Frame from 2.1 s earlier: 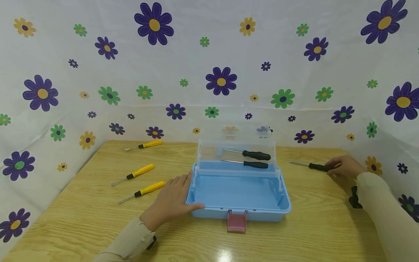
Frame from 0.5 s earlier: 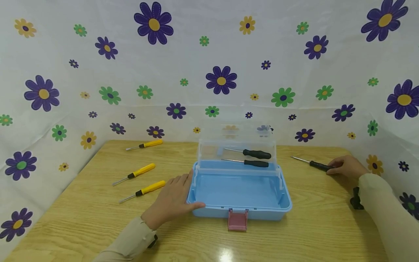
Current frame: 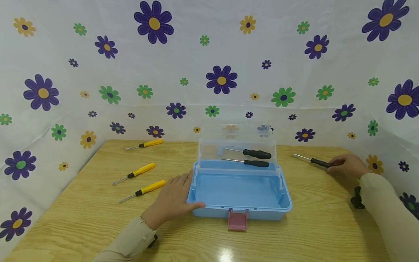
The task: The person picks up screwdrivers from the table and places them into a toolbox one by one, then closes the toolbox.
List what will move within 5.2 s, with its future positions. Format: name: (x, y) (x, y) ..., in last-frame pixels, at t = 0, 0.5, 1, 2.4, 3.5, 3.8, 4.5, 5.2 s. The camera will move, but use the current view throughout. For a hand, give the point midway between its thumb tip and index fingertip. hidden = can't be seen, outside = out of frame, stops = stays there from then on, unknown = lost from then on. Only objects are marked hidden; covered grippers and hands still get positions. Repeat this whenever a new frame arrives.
black-handled screwdriver: (315, 161) (317, 156) (317, 151) (316, 137) (310, 134) (301, 138) (274, 146) (259, 151)
right hand: (312, 166) (315, 160) (317, 156) (316, 142) (310, 138) (303, 141) (278, 149) (263, 152)

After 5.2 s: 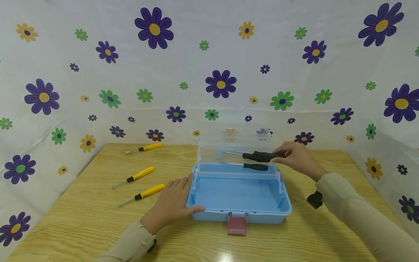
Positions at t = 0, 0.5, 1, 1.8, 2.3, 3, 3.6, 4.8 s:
black-handled screwdriver: (258, 154) (251, 157) (250, 158) stops
right hand: (263, 155) (256, 159) (254, 160) (255, 160) (255, 160) (261, 154) (270, 167) (267, 189)

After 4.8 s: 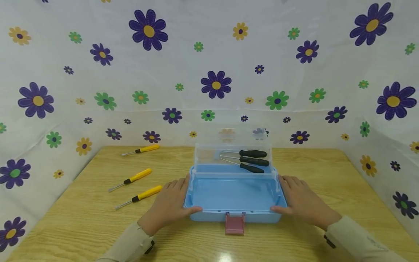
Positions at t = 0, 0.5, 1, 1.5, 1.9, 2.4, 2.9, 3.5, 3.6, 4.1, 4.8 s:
left hand: (191, 187) (191, 187) (191, 186) (188, 180) (182, 173) (168, 166) (154, 168) (152, 182) (152, 183) (153, 187) (158, 196)

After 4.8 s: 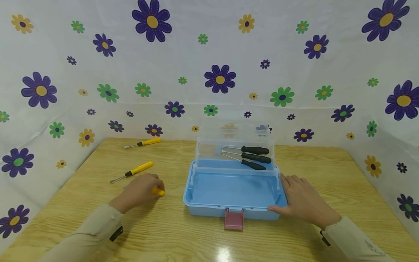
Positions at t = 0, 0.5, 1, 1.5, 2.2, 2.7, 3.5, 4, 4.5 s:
yellow-handled screwdriver: (144, 188) (150, 185) (154, 187) (155, 187) (158, 186) (158, 184) stops
left hand: (159, 190) (162, 192) (160, 195) (157, 183) (159, 187) (158, 181) (147, 191) (143, 188) (143, 188)

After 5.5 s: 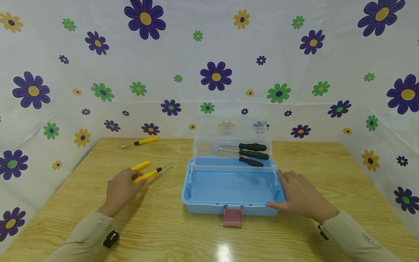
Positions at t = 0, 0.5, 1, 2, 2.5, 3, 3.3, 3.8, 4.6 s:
yellow-handled screwdriver: (153, 173) (153, 167) (152, 163) (162, 157) (171, 155) (183, 153) (189, 153) (200, 154) (213, 157)
left hand: (142, 176) (143, 171) (143, 167) (152, 159) (161, 157) (170, 154) (176, 154) (185, 155) (197, 156)

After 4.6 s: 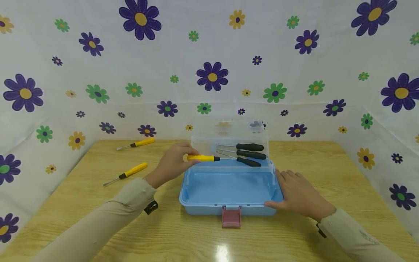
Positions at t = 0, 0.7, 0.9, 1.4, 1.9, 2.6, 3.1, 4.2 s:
yellow-handled screwdriver: (210, 158) (216, 161) (217, 161) (218, 161) (219, 163) stops
left hand: (194, 157) (200, 158) stops

